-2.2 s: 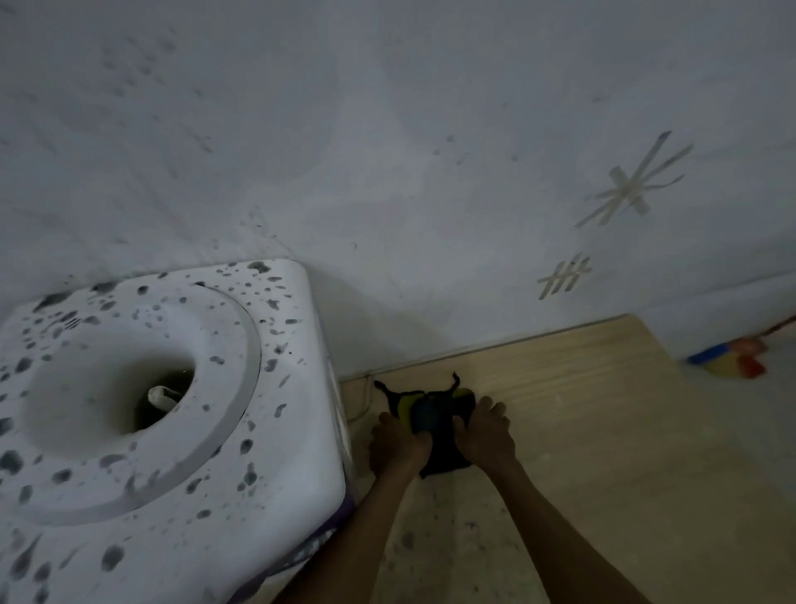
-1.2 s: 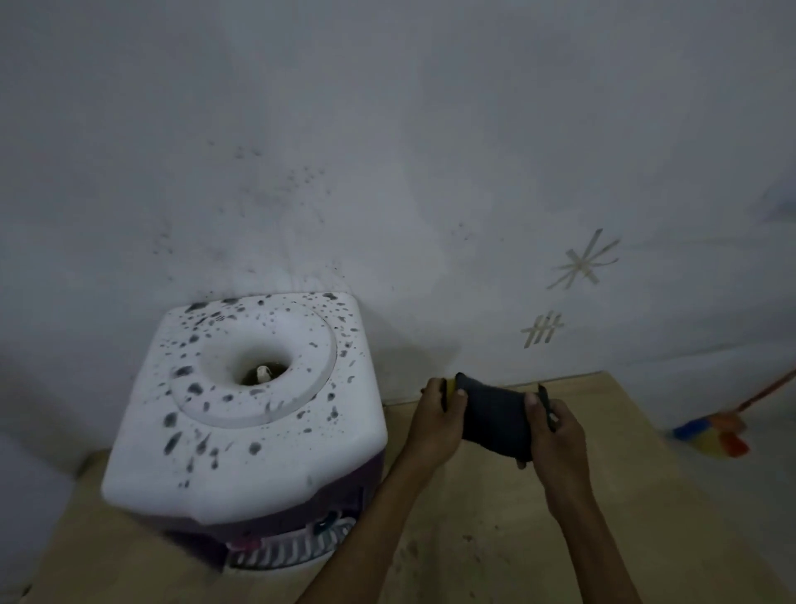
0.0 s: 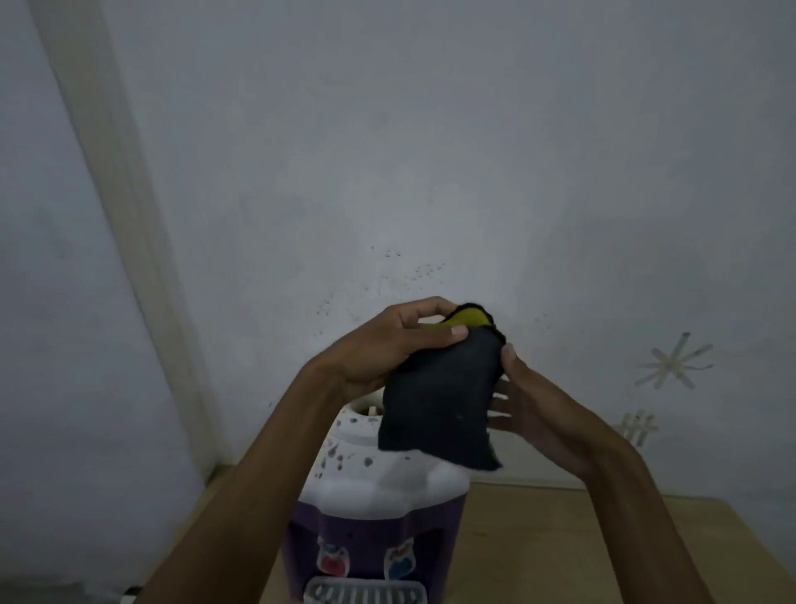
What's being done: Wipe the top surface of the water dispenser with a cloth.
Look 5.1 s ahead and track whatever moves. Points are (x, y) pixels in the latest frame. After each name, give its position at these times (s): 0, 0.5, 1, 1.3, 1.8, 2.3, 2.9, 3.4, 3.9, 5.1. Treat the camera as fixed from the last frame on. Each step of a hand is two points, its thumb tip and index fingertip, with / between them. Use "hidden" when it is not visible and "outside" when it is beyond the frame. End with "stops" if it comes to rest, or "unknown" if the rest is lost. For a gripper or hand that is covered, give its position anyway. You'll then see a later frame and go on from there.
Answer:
dark gray and yellow cloth: (445, 392) (438, 374) (457, 365) (451, 378) (431, 386) (434, 377) (435, 391) (451, 406) (456, 397) (469, 445)
left hand: (465, 328)/(475, 325) (415, 330)/(405, 311) (437, 370)/(426, 333) (426, 355)/(425, 347) (432, 338)/(437, 337) (403, 355)/(417, 343) (409, 371)/(427, 365) (427, 357)/(429, 336) (421, 349)/(435, 350) (412, 478)/(383, 414)
right hand: (500, 345)/(462, 343) (471, 344)/(460, 352) (480, 337)/(468, 328) (465, 370)/(465, 359) (442, 374)/(446, 382) (451, 385)/(430, 350) (436, 423)/(438, 357) (452, 364)/(447, 414) (461, 391)/(440, 376) (469, 459)/(462, 422)

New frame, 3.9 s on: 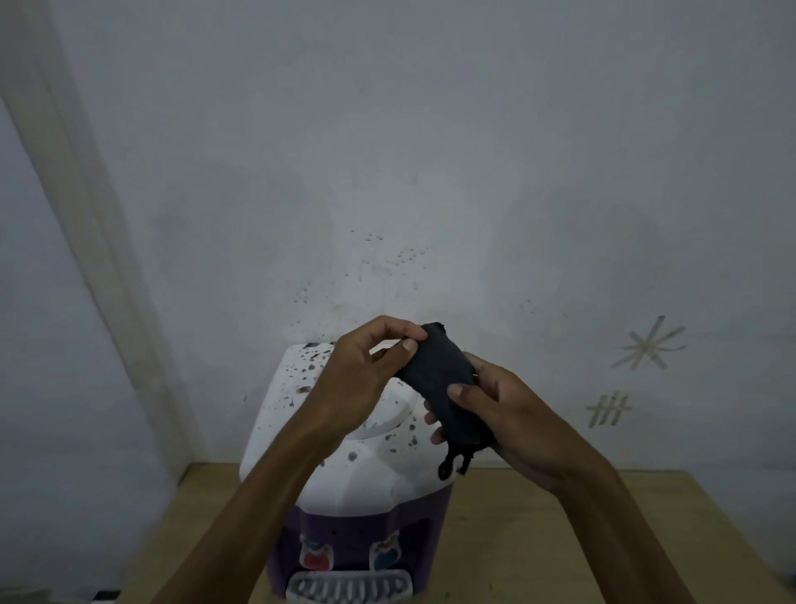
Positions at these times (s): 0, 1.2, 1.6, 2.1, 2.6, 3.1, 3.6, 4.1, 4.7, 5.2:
dark gray and yellow cloth: (445, 389) (456, 436) (437, 451) (434, 455) (436, 450) (428, 441) (425, 436) (408, 443) (404, 448) (409, 453)
left hand: (407, 339)/(422, 340) (399, 473)/(367, 408) (397, 473)/(365, 416) (395, 474)/(365, 415) (395, 473)/(366, 417) (393, 470)/(364, 417) (362, 437)/(366, 416) (355, 440)/(364, 417) (350, 448)/(363, 419) (349, 449)/(363, 419)
right hand: (450, 383)/(428, 367) (457, 450)/(449, 413) (461, 489)/(447, 429) (468, 490)/(448, 437) (467, 483)/(444, 438) (450, 477)/(435, 433) (453, 467)/(432, 426) (429, 477)/(417, 435) (439, 480)/(414, 437) (438, 477)/(415, 443)

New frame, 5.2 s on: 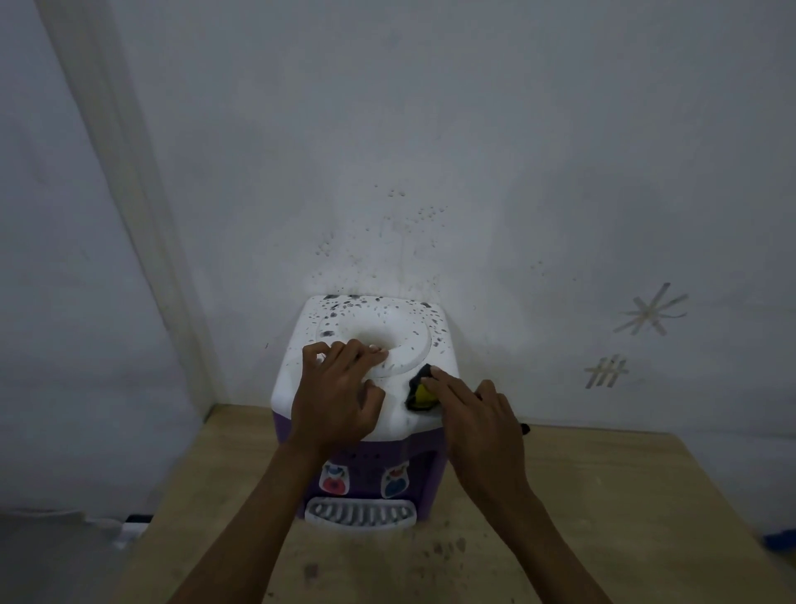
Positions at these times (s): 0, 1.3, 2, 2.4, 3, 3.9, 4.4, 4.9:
dark gray and yellow cloth: (423, 391) (424, 394) (435, 388) (433, 391) (435, 378) (424, 375) (438, 383) (445, 362)
left hand: (371, 384)/(382, 360) (366, 383)/(381, 359) (372, 384)/(384, 347) (375, 382)/(384, 345) (378, 378)/(384, 350) (388, 367)/(393, 355) stops
right hand: (448, 413)/(430, 382) (451, 417)/(430, 381) (461, 403)/(441, 375) (459, 410)/(440, 378) (461, 404)/(445, 364) (449, 388)/(434, 363) (461, 400)/(445, 369) (463, 378)/(452, 348)

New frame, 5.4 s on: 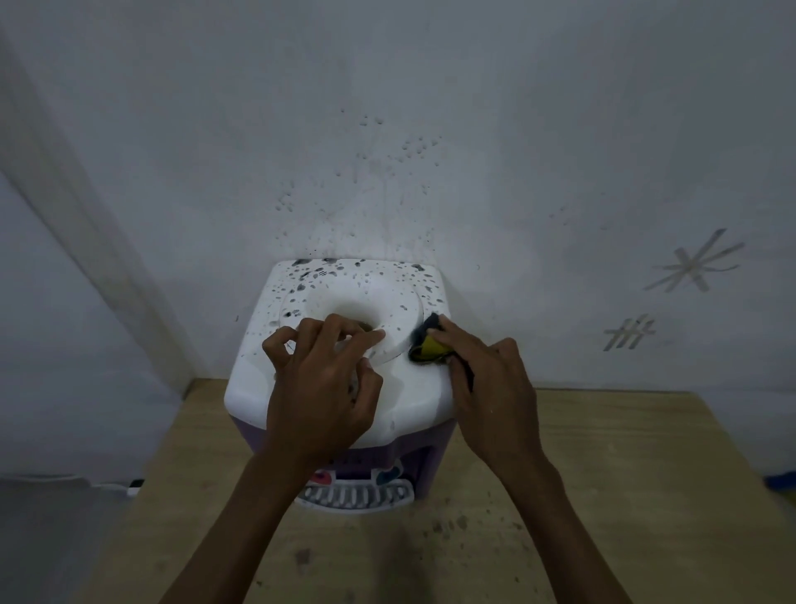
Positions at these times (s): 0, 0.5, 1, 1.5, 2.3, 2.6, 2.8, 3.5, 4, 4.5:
dark gray and yellow cloth: (430, 342) (428, 341) (432, 340) (435, 350) (436, 333) (436, 312) (438, 343) (437, 318) (435, 307) (439, 349)
right hand: (455, 359)/(438, 326) (455, 354)/(436, 326) (450, 346)/(431, 321) (454, 359)/(432, 327) (450, 338)/(432, 316) (447, 315)/(428, 295) (451, 352)/(432, 323) (452, 322)/(430, 309) (450, 309)/(428, 296) (453, 362)/(438, 326)

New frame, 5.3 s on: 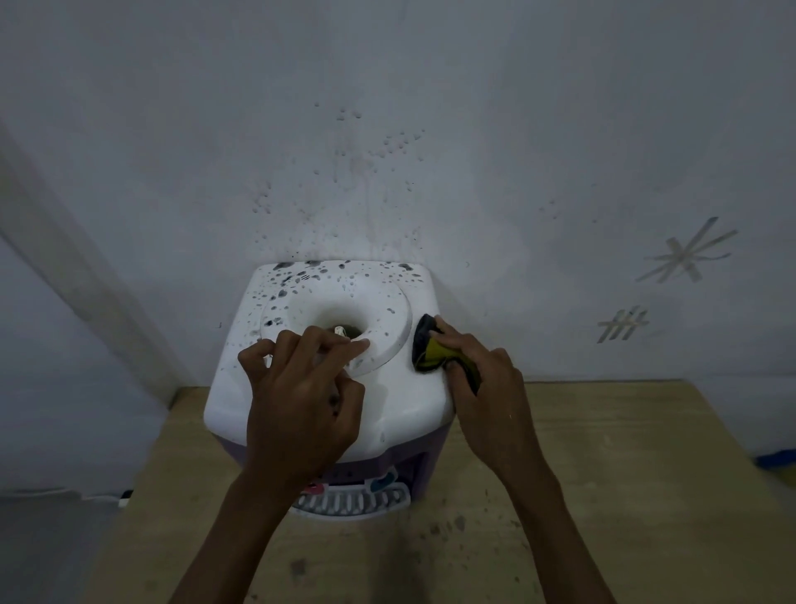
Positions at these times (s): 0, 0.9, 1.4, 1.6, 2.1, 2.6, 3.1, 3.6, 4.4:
dark gray and yellow cloth: (434, 347) (434, 321) (426, 273) (430, 294) (429, 296) (420, 313) (413, 286) (415, 323) (411, 301)
right hand: (452, 365)/(434, 332) (450, 335)/(432, 314) (444, 278)/(425, 273) (449, 301)/(430, 296) (448, 301)/(427, 293) (434, 320)/(417, 294) (435, 284)/(415, 275) (437, 346)/(420, 323) (437, 307)/(424, 301)

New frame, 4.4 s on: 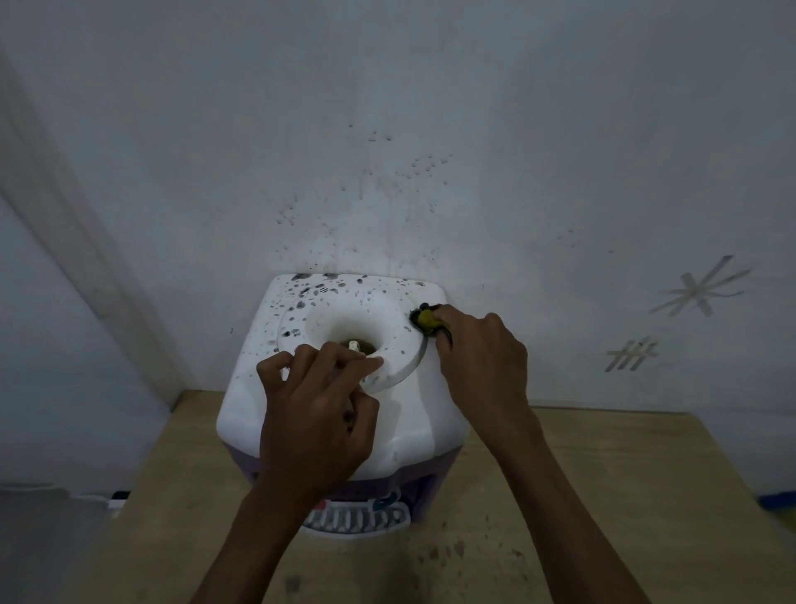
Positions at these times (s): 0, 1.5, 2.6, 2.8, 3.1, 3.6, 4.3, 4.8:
dark gray and yellow cloth: (428, 320) (391, 276) (422, 284) (394, 278) (355, 271) (409, 286) (410, 288) (437, 357)
right hand: (453, 327)/(440, 321) (415, 266)/(413, 281) (443, 279)/(440, 284) (417, 273)/(412, 279) (381, 266)/(371, 270) (426, 280)/(427, 288) (429, 286)/(410, 286) (462, 372)/(437, 346)

